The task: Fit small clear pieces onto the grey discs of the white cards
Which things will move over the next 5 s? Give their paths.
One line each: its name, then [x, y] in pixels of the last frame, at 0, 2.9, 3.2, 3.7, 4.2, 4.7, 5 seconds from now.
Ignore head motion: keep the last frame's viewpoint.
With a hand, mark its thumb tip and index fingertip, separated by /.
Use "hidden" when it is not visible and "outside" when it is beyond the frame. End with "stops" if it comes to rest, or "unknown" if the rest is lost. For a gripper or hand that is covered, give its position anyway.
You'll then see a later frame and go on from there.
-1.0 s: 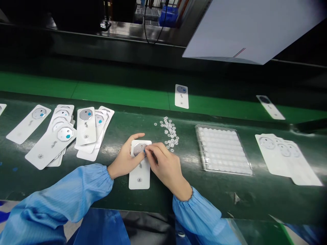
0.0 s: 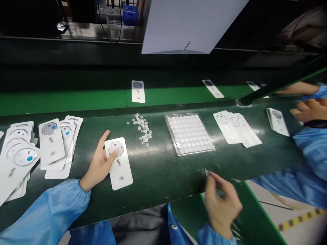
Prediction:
white card with grey disc: [119, 163] [121, 158] [121, 158] [121, 158] [121, 156] [126, 171] [127, 171]
small clear round piece: hidden hidden [147, 173] [132, 173] [136, 158] [132, 158] [130, 157]
left hand: [120, 150]/[107, 132] outside outside [132, 174]/[139, 168] [123, 152]/[119, 133] [130, 166]/[126, 150] [132, 165]/[128, 150]

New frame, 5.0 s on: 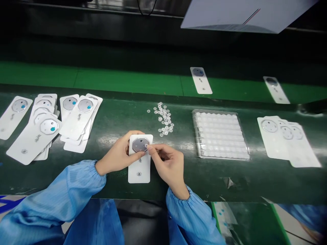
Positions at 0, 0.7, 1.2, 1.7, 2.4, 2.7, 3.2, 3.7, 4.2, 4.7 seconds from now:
white card with grey disc: [139, 159] [141, 162] [114, 90] [85, 70] [85, 70] [85, 70] [85, 70] [85, 70] [85, 70] hidden
white card with grey disc: [201, 80] [201, 80] [201, 80] [216, 57] [136, 152] [140, 152] [142, 155] [143, 156] [144, 158] [146, 157]
left hand: [147, 154]/[144, 137] [145, 155]/[143, 139] [124, 75]/[118, 71] [230, 40]/[220, 38] [154, 139]/[151, 139] [147, 135]/[145, 129] [145, 135]/[150, 133] [144, 137]/[152, 134] [145, 139]/[152, 135] [144, 145]/[152, 135]
right hand: [149, 147]/[147, 150] [144, 149]/[143, 143] [171, 154]/[157, 153] [166, 152]/[152, 155] [151, 153]/[146, 164] [159, 146]/[156, 142] [153, 149]/[145, 142] [153, 152]/[146, 147] [159, 145]/[157, 133] [150, 145]/[147, 142]

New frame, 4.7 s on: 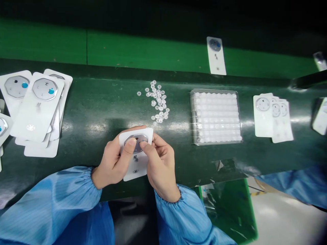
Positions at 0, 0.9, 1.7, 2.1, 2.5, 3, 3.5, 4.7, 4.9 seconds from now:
white card with grey disc: [136, 154] [119, 153] [119, 153] [119, 153] [119, 153] [119, 153] [119, 153] [120, 159] [118, 153]
small blue protective film: [136, 142] [128, 141] [128, 141] [128, 141] [128, 141] [128, 141] [128, 141] [131, 140] [126, 142]
left hand: [133, 143]/[143, 129] [135, 148]/[140, 142] [141, 166]/[141, 174] [135, 170]/[136, 182] [133, 176]/[140, 184] [138, 185]/[140, 189] [133, 179]/[134, 189] [99, 156]/[108, 140] unknown
right hand: [140, 141]/[137, 138] [151, 149]/[152, 151] [145, 163]/[147, 165] [139, 179]/[142, 177] [142, 180]/[144, 178] [139, 181]/[141, 179] [135, 186]/[137, 184] [128, 150]/[127, 135] [121, 146]/[125, 139]

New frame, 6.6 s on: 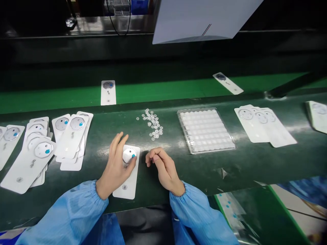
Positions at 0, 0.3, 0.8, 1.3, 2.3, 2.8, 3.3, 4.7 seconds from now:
left hand: [134, 156]/[129, 136] [149, 170]/[155, 168] [151, 178]/[155, 179] [147, 180]/[149, 185] unknown
right hand: [154, 154]/[149, 160] [152, 162]/[150, 168] [150, 175]/[154, 181] [146, 184]/[153, 185] [151, 186]/[145, 186] [155, 178]/[151, 179] [148, 180]/[150, 185] [145, 182]/[148, 185]

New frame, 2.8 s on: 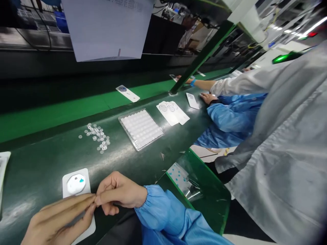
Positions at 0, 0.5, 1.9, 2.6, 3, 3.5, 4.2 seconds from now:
right hand: [92, 205]/[98, 204] [88, 211]/[96, 213] [86, 215]/[92, 215] [81, 233]/[86, 227] [79, 238]/[84, 233] [81, 229]/[87, 230] [84, 228]/[78, 232]

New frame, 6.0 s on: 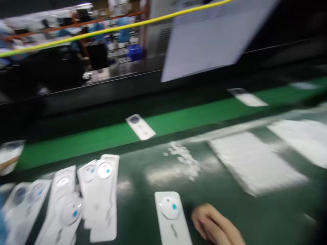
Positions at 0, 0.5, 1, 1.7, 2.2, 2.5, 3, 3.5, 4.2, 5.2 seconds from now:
white card with grey disc: [173, 226] [173, 226] [173, 226] [186, 238] [181, 233] [182, 236] [188, 242] [188, 243] [186, 239] [179, 238]
white card with grey disc: hidden hidden [66, 220] [61, 235] stops
small blue protective film: [174, 207] [174, 207] [174, 207] [177, 206] [179, 209] [181, 211] [182, 211] hidden hidden hidden
small clear round piece: hidden hidden hidden hidden hidden hidden hidden hidden [200, 180] [189, 216]
right hand: [201, 212]/[199, 230] [201, 215]/[202, 221] [199, 225]/[197, 231] [195, 220]/[184, 202] [192, 221]/[191, 215] [193, 218]/[182, 211] [187, 214]/[180, 212] [240, 219]/[243, 228] [216, 188]/[204, 183] [192, 222]/[192, 223]

